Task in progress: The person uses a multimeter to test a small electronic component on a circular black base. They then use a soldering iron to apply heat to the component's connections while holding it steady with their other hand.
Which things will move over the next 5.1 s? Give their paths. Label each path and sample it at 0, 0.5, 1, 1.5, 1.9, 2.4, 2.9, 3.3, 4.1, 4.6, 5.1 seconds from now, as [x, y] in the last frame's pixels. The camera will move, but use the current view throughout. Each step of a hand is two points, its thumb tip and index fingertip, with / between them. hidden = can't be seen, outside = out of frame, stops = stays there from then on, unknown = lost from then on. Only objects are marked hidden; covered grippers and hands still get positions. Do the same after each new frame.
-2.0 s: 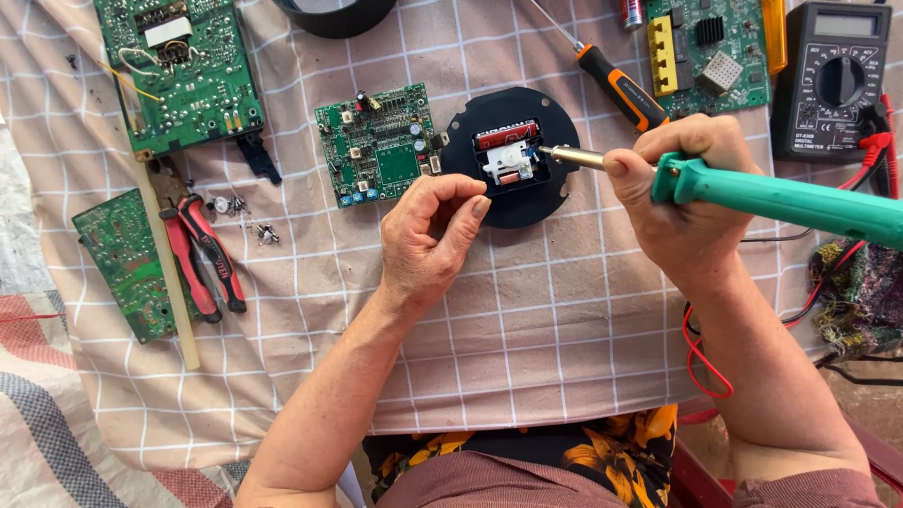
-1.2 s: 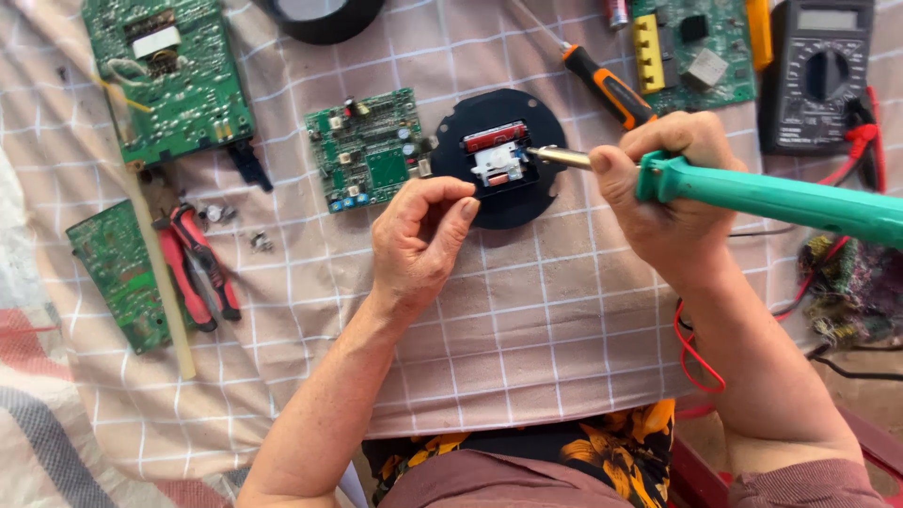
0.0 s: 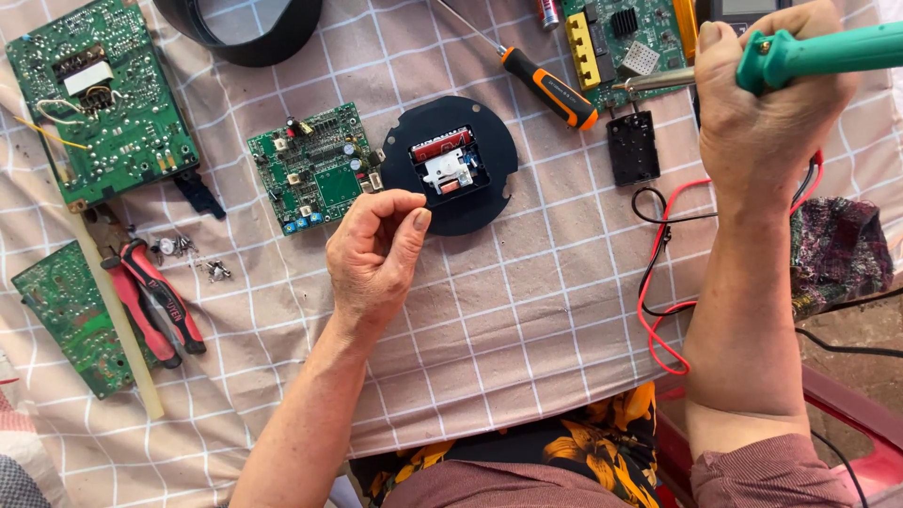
green-handled soldering iron: [801, 58] [796, 55] [793, 58] [800, 66] [687, 188] [648, 190] [648, 190] [647, 191] [839, 57] [797, 61] [794, 61]
right hand: [720, 20]/[745, 64] [718, 20]/[745, 56] [713, 26]/[744, 54] [727, 19]/[745, 59] [588, 147]/[620, 161] [544, 162]/[578, 170] [545, 163]/[577, 171] [547, 160]/[574, 173] [761, 20]/[778, 51] [719, 23]/[745, 65] [713, 28]/[744, 59]

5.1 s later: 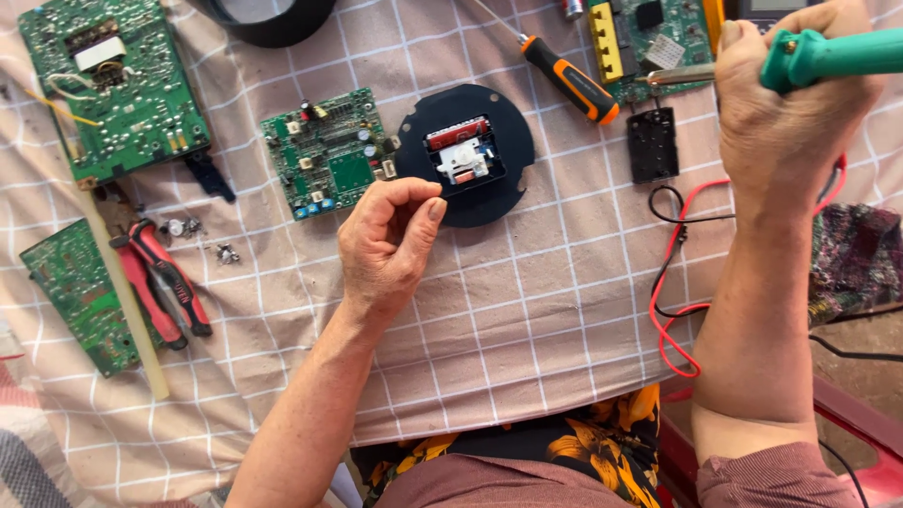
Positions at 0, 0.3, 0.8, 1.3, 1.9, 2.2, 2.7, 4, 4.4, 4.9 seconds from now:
green-handled soldering iron: [827, 58] [827, 59] [810, 142] [685, 183] [674, 185] [674, 184] [793, 149] [843, 62] [837, 62] [833, 55]
right hand: [743, 21]/[775, 54] [743, 19]/[773, 60] [705, 67]/[713, 143] [578, 147]/[614, 162] [566, 150]/[601, 165] [568, 149]/[600, 164] [692, 93]/[715, 114] [755, 24]/[785, 61] [751, 23]/[781, 65] [742, 24]/[774, 62]

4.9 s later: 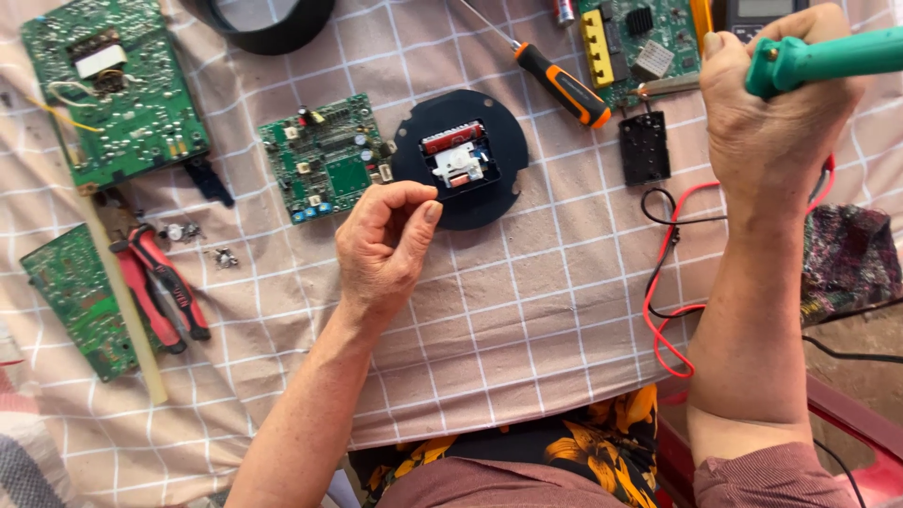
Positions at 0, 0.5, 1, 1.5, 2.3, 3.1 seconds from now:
green-handled soldering iron: [814, 61] [718, 177] [660, 190] [655, 190] outside [860, 124]
right hand: [727, 31]/[758, 67] [613, 128]/[652, 142] [553, 154]/[584, 161] [550, 155]/[583, 164] [829, 10]/[853, 47] [777, 38]/[797, 66]

